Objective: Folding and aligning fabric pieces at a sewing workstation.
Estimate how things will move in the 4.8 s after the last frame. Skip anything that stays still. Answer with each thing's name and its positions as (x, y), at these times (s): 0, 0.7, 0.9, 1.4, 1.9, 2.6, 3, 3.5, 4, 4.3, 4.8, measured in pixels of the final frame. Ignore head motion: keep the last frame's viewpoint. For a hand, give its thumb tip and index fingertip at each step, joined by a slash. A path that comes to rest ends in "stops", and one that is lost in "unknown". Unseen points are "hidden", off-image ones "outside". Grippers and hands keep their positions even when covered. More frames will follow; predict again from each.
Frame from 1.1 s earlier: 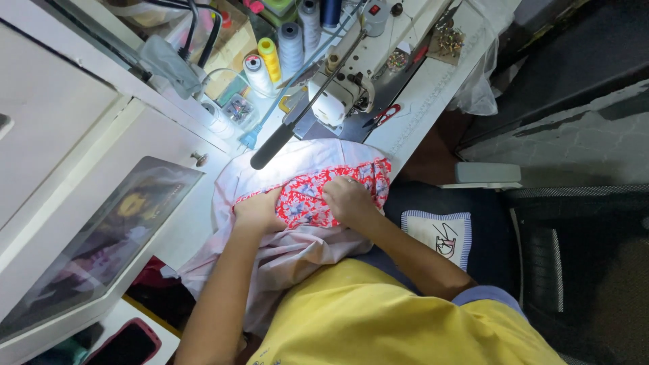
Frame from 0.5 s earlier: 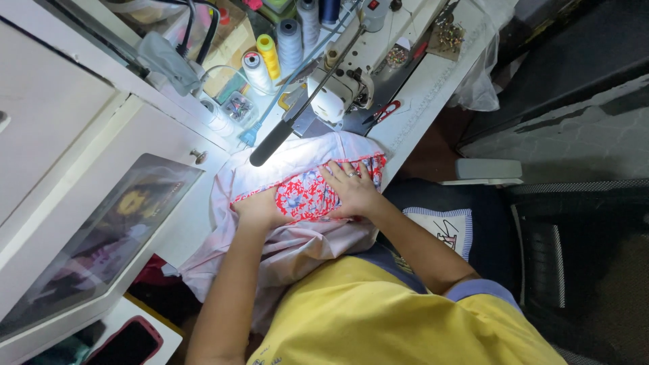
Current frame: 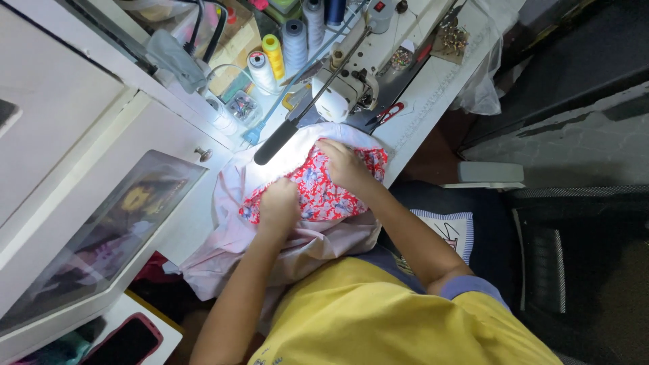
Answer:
red floral fabric piece: (316, 193) (319, 205) (318, 206) (323, 186) (320, 203) (289, 212) (256, 211) (247, 199) (261, 203) (253, 220) (239, 235)
pale pink fabric: (279, 235) (260, 227) (260, 228) (264, 229) (265, 236) (277, 249) (271, 251) (272, 250) (272, 252) (271, 259) (267, 275)
left hand: (295, 198)/(294, 198) (331, 256)/(316, 237) (331, 260)/(317, 246) (308, 222)/(301, 205) (310, 251)/(298, 204) (254, 240)/(253, 236) (214, 237)/(215, 238) (195, 234)/(191, 231) (214, 235)/(206, 236) (190, 240)/(189, 231) (204, 261)/(164, 233)
right hand: (333, 162)/(315, 145) (307, 187)/(299, 168) (306, 183)/(305, 169) (323, 226)/(317, 216) (334, 243)/(338, 235) (287, 196)/(283, 191) (288, 177)/(291, 177) (292, 180)/(294, 155) (319, 196)/(322, 165) (317, 246)/(295, 220) (278, 253)/(261, 249)

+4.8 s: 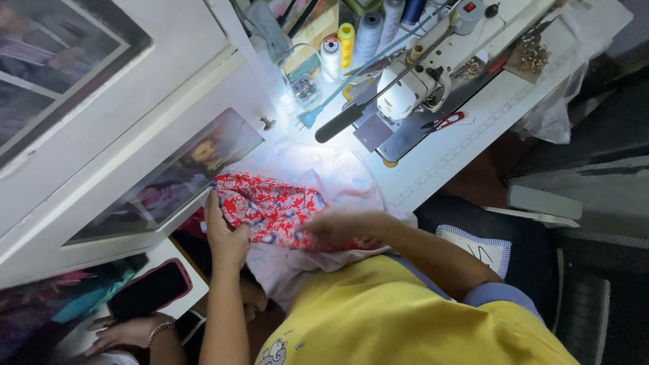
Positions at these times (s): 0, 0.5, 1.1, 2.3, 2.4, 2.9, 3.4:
red floral fabric piece: (279, 210) (285, 203) (337, 181) (343, 159) (346, 154) (347, 144) (349, 154)
pale pink fabric: (296, 253) (292, 255) (314, 243) (317, 227) stops
left hand: (243, 227)/(214, 192) (236, 236)/(216, 190) (272, 161)/(272, 159) (292, 193)/(276, 195) (309, 188)/(300, 185) (310, 181)/(296, 177) (280, 173)/(283, 173)
right hand: (312, 235)/(296, 227) (307, 156)/(304, 145) (402, 137)/(399, 139) (345, 146)/(339, 128) (340, 142)/(340, 124) (336, 161)/(334, 155) (344, 194)/(349, 192)

